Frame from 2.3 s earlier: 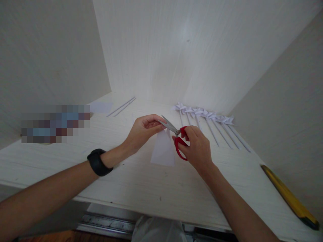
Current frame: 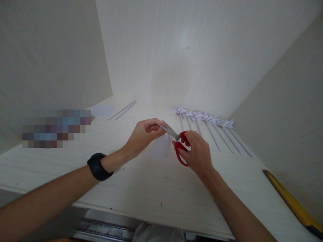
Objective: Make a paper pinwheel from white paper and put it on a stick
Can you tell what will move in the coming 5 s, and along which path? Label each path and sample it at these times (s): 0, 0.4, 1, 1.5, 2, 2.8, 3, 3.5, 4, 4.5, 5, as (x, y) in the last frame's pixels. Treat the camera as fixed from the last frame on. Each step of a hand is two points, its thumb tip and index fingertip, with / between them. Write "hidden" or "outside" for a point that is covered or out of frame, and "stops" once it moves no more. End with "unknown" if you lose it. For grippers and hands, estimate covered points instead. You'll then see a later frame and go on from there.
red-handled scissors: (179, 138) (179, 138) (179, 138) (184, 135) (191, 131) (193, 130) (191, 131) (188, 133) (187, 133) (193, 131) (191, 131)
white paper square with diagonal slits: (160, 145) (161, 144) (161, 144) (162, 145) (166, 145) (167, 144) (166, 145) (166, 149) (168, 151) (170, 145) (169, 146)
right hand: (176, 142)/(181, 143) (176, 142)/(182, 143) (179, 141)/(182, 141) (177, 138)/(186, 141) (183, 129)/(183, 137) (183, 134)/(183, 134) (182, 134)/(182, 135) (178, 138)/(178, 136) (178, 139)/(179, 138) (182, 136)/(184, 134) (179, 137)/(182, 136)

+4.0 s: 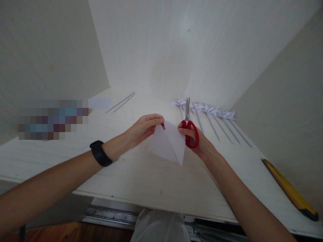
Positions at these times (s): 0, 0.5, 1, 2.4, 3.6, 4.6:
red-handled scissors: (188, 124) (192, 121) (191, 120) (196, 119) (191, 120) (179, 136)
white paper square with diagonal slits: (168, 142) (170, 136) (169, 137) (172, 130) (172, 131) (168, 126)
left hand: (166, 121)/(165, 122) (166, 118)/(169, 121) (169, 121)/(167, 125) (162, 111)/(165, 120) (165, 124)/(164, 124) (162, 127)/(161, 113)
right hand: (178, 130)/(179, 128) (182, 126)/(184, 125) (179, 128)/(182, 126) (186, 123)/(188, 122) (181, 123)/(182, 123) (179, 137)/(179, 136)

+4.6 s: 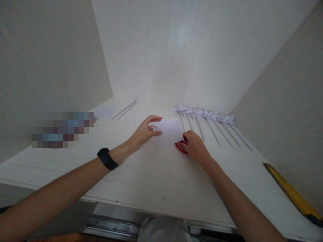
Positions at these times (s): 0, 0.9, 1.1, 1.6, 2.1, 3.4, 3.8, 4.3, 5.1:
red-handled scissors: (179, 142) (186, 151) stops
white paper square with diagonal slits: (169, 132) (168, 135) (167, 139) (168, 141) (168, 143) (169, 150) (168, 155) (167, 154) (170, 148)
left hand: (163, 133)/(162, 120) (164, 134)/(162, 124) (166, 135)/(165, 129) (167, 133)/(166, 132) (168, 134)/(166, 133) (171, 138)/(169, 139) (171, 132)/(170, 140) (170, 142)/(169, 143) (161, 139)/(164, 135)
right hand: (180, 143)/(180, 141) (183, 130)/(180, 133) (178, 133)/(179, 135) (179, 135)/(178, 133) (183, 130)/(179, 133) (175, 137)/(177, 139) (173, 139)/(174, 142) (173, 138)/(176, 143) (177, 136)/(180, 139)

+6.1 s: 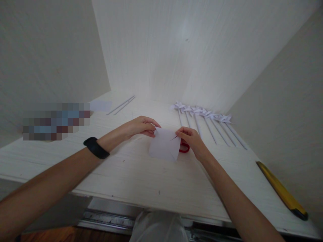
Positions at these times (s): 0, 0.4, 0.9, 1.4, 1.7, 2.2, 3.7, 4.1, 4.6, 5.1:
white paper square with diagonal slits: (165, 144) (165, 146) (158, 157) (158, 157) (157, 158) (156, 157) (159, 158) (163, 159) (160, 158) (157, 155)
left hand: (158, 130)/(161, 129) (158, 122)/(159, 127) (165, 144)/(164, 144) (167, 141)/(164, 142) (167, 142)/(164, 143) (167, 143)/(166, 141) (166, 142)/(166, 139) (165, 143)/(165, 139) (165, 146)/(167, 136) (166, 140)/(166, 134)
right hand: (175, 132)/(177, 136) (173, 134)/(176, 138) (169, 135)/(169, 142) (168, 139)/(169, 142) (166, 141)/(169, 145) (165, 142)/(169, 144) (167, 141)/(169, 141) stops

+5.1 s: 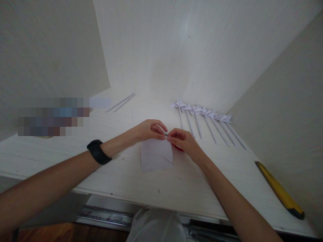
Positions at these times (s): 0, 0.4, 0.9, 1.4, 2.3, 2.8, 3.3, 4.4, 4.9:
white paper square with diagonal slits: (156, 154) (154, 156) (153, 157) (154, 155) (157, 154) (159, 152) (163, 152) stops

